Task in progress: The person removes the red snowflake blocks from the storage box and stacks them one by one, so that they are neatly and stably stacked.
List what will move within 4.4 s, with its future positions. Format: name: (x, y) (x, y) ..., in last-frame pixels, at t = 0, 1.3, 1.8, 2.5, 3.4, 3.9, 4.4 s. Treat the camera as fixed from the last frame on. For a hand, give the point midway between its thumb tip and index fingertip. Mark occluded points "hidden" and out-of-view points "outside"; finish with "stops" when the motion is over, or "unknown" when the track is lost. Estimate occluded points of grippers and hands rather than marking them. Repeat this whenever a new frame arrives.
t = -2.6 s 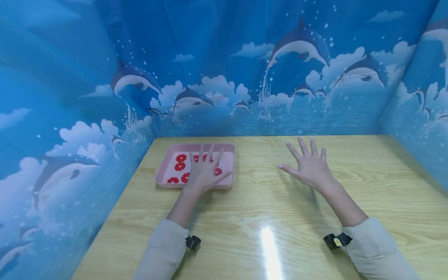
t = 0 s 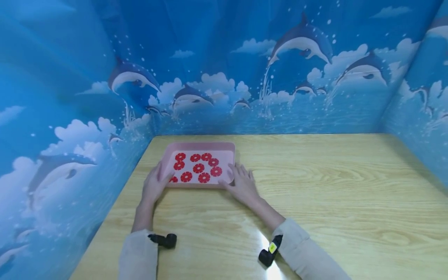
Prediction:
pink storage box: (198, 165) (211, 170) (219, 172) (227, 175) (242, 180) (250, 182) (258, 184)
left hand: (165, 166) (176, 172) (184, 174) (193, 178) (205, 183) (212, 186) (220, 189)

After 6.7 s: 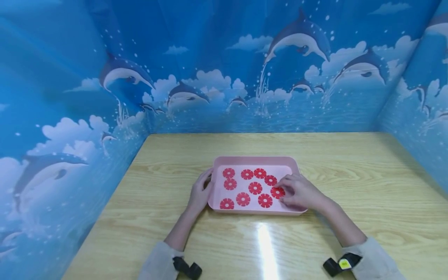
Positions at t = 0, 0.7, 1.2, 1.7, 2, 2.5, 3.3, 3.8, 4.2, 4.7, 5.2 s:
red snowflake block: (278, 192) (277, 193) (278, 189) (295, 181) (308, 178) (317, 178) (320, 182) stops
right hand: (277, 195) (278, 196) (279, 191) (296, 182) (308, 179) (318, 179) (321, 183) (322, 184) (322, 183) (307, 180) (268, 191)

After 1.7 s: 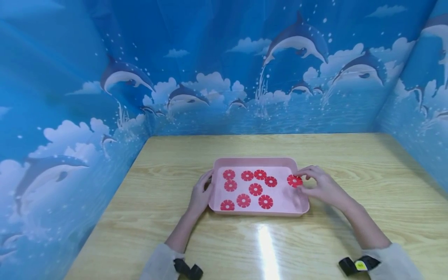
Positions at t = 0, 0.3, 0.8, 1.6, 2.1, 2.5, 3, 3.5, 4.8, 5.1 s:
red snowflake block: (295, 180) (308, 177) (316, 178) (320, 182) stops
right hand: (296, 183) (308, 179) (318, 180) (321, 184) (322, 185) (322, 184) (307, 180) (268, 192) (264, 205) (265, 204)

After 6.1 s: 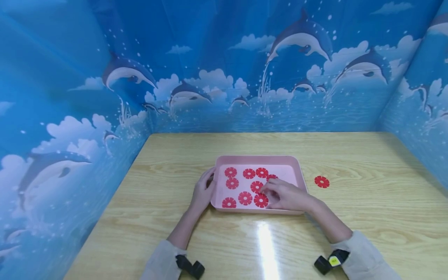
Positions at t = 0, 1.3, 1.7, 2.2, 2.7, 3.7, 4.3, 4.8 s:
red snowflake block: (261, 200) (263, 200) (264, 200) (271, 191) (290, 182) (325, 174) (325, 179) (324, 180)
right hand: (262, 202) (263, 201) (263, 202) (271, 195) (289, 185) (325, 175) (325, 179) (324, 180)

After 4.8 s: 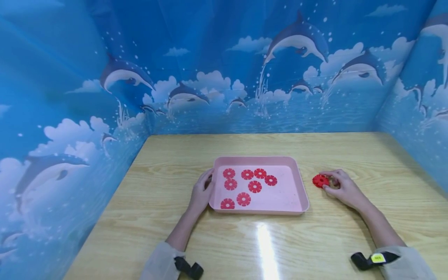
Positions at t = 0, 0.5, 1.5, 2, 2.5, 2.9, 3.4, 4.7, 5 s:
right hand: (322, 180) (321, 181) (320, 182) (320, 182) (321, 181) (309, 175) (268, 180) (253, 189) (254, 188)

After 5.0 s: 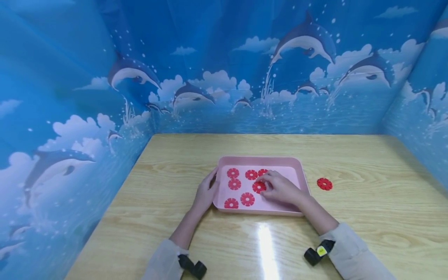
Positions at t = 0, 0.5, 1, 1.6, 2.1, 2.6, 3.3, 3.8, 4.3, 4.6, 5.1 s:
red snowflake block: (259, 187) (260, 184) (273, 178) (296, 174) (316, 173) (326, 176) (327, 181) stops
right hand: (258, 188) (261, 185) (273, 179) (297, 176) (316, 175) (326, 177) (328, 182) stops

